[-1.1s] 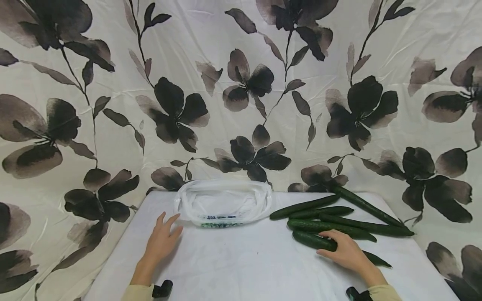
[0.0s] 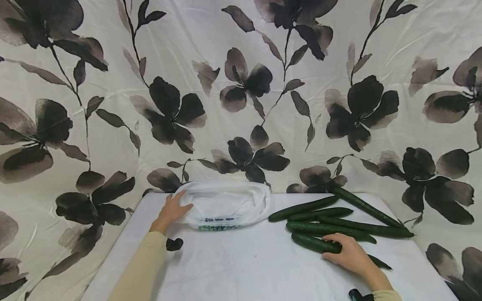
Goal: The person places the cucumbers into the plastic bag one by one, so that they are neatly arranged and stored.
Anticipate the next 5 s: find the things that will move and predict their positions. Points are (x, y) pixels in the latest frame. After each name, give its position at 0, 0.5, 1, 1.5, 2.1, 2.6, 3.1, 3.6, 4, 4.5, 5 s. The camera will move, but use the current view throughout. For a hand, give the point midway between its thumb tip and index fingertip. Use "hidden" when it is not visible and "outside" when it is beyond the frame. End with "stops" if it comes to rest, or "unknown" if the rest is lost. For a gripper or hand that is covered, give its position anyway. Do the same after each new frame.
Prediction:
dark green cucumber: (340, 250) (340, 249) (340, 250) (338, 250) (305, 235) (268, 214) (239, 203) (219, 198) (214, 196) (223, 195) (225, 193)
left hand: (182, 197) (185, 200) (184, 204) (185, 205) (184, 206) (187, 207) (186, 207) (186, 206) (184, 206) stops
right hand: (312, 244) (316, 244) (317, 246) (315, 245) (286, 233) (250, 215) (224, 203) (205, 198) (200, 195) (208, 193) (209, 192)

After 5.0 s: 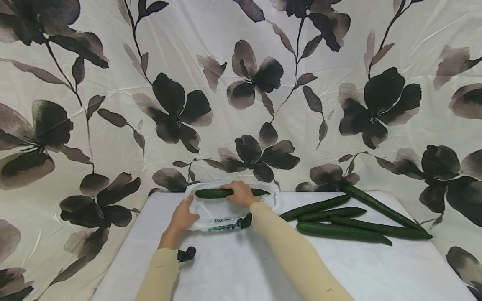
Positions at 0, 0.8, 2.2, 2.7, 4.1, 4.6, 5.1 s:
right hand: (216, 192) (215, 196) (231, 194) (259, 208) (322, 230) (321, 232) (315, 233)

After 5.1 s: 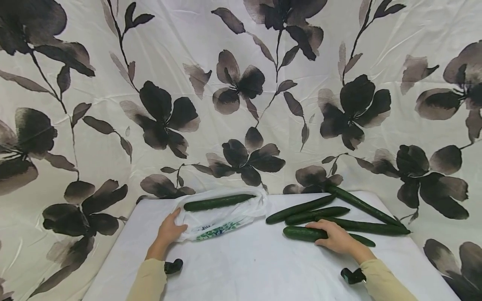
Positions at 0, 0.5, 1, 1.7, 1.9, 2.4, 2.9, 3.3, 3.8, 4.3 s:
dark green cucumber: (328, 236) (318, 236) (297, 230) (252, 208) (241, 204) (226, 201) (219, 202) (219, 203) (223, 203) (224, 205)
right hand: (302, 233) (293, 233) (275, 230) (232, 210) (222, 207) (206, 204) (199, 204) (200, 204) (204, 204) (205, 207)

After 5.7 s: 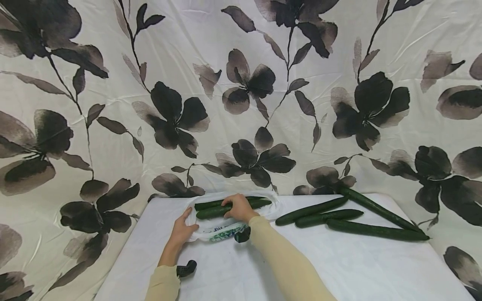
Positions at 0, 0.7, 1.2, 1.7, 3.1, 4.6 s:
right hand: (216, 210) (221, 208) (226, 206) (239, 205) (352, 220) (352, 228)

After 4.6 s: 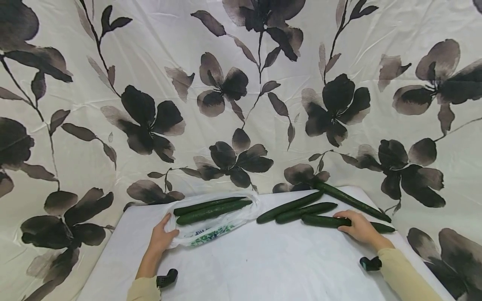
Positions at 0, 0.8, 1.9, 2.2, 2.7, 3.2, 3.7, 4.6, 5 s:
long dark green cucumber: (347, 223) (304, 215) (225, 211) (220, 208) (217, 211) (215, 214) (216, 216) (216, 219) (215, 220)
right hand: (327, 221) (287, 214) (216, 211) (209, 208) (204, 211) (202, 214) (202, 216) (202, 220) (202, 222)

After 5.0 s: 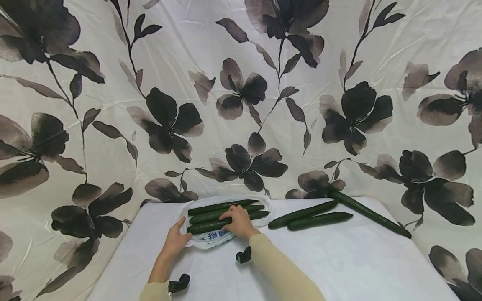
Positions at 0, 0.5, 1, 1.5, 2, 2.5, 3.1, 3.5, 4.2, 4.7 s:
left hand: (181, 224) (181, 224) (180, 225) (180, 226) (180, 226) (180, 224) (182, 221) (181, 220) (184, 214) (184, 215)
right hand: (214, 222) (214, 223) (214, 223) (216, 220) (236, 205) (269, 200) (295, 207) (304, 210) (307, 221) (304, 221)

